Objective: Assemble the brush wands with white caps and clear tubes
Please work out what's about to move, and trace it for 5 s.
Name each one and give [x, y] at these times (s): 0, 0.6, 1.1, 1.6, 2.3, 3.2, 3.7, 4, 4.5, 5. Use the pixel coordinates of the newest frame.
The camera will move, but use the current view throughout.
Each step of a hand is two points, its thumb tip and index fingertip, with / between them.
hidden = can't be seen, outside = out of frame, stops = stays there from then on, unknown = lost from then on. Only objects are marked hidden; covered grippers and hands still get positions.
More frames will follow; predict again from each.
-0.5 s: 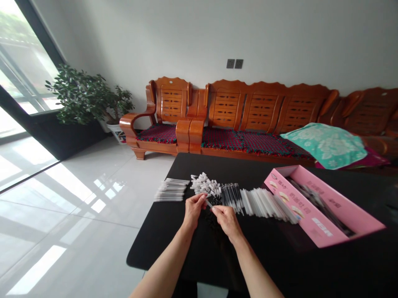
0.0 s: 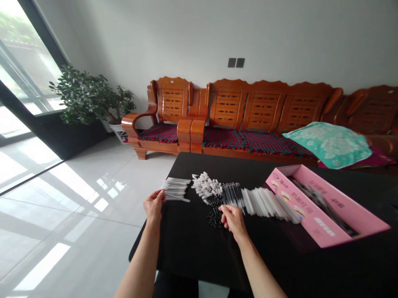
clear plastic tube: hidden hidden hidden [245, 204] [242, 204] [245, 204] [243, 200] [240, 201] [237, 204] [235, 201]
left hand: [165, 190]/[164, 191] [158, 193]/[157, 193] [159, 192]/[157, 191] [185, 193]/[185, 190] [227, 201]/[224, 199] [221, 203]/[222, 209] [220, 213]/[221, 219] [221, 212]/[222, 217] [221, 212]/[223, 215] [224, 205]/[228, 200]
right hand: [222, 205]/[218, 211] [222, 206]/[219, 212] [250, 203]/[252, 202] [244, 200]/[244, 206] [239, 208]/[239, 213] [241, 207]/[241, 211] [247, 196]/[246, 200] [243, 197]/[243, 201] [244, 199]/[244, 203] [232, 202]/[230, 204]

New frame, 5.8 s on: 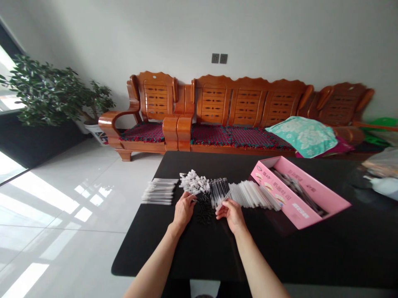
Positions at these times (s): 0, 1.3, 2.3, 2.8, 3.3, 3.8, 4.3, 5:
left hand: [194, 202]/[198, 199] [192, 199]/[193, 199] [211, 205]/[214, 207] [206, 197]/[207, 197] [208, 200]/[207, 202] [209, 199]/[208, 202] [210, 199]/[208, 202] [212, 202]/[207, 203]
right hand: [223, 202]/[222, 204] [222, 202]/[221, 204] [223, 202]/[223, 204] [222, 198]/[222, 201] [218, 193]/[217, 196] stops

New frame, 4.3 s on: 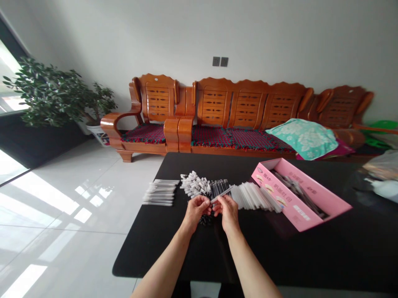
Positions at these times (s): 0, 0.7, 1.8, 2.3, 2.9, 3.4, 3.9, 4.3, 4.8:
clear plastic tube: [221, 195] [221, 196] [221, 196] [220, 196] [220, 196] [219, 196] [224, 198] [217, 209] [210, 206]
left hand: [211, 201]/[209, 203] [213, 203]/[208, 205] [210, 200]/[209, 210] [210, 202]/[208, 209] [210, 206]/[207, 207] [209, 204]/[207, 209] [188, 200]/[191, 198] [193, 202]/[196, 200] [190, 194]/[191, 194]
right hand: [218, 196]/[217, 199] [218, 197]/[217, 201] [217, 197]/[216, 200] [217, 196]/[216, 200] [216, 198]/[215, 201] [215, 197]/[215, 201] [221, 200]/[221, 201] [216, 206]/[214, 207] unknown

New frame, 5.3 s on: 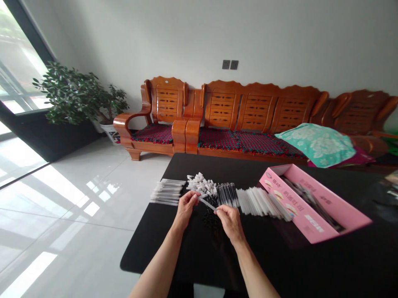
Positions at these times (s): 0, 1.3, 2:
clear plastic tube: [210, 205] [208, 206] [166, 203]
left hand: [198, 195]/[201, 196] [201, 194]/[203, 193] [153, 186]/[154, 186]

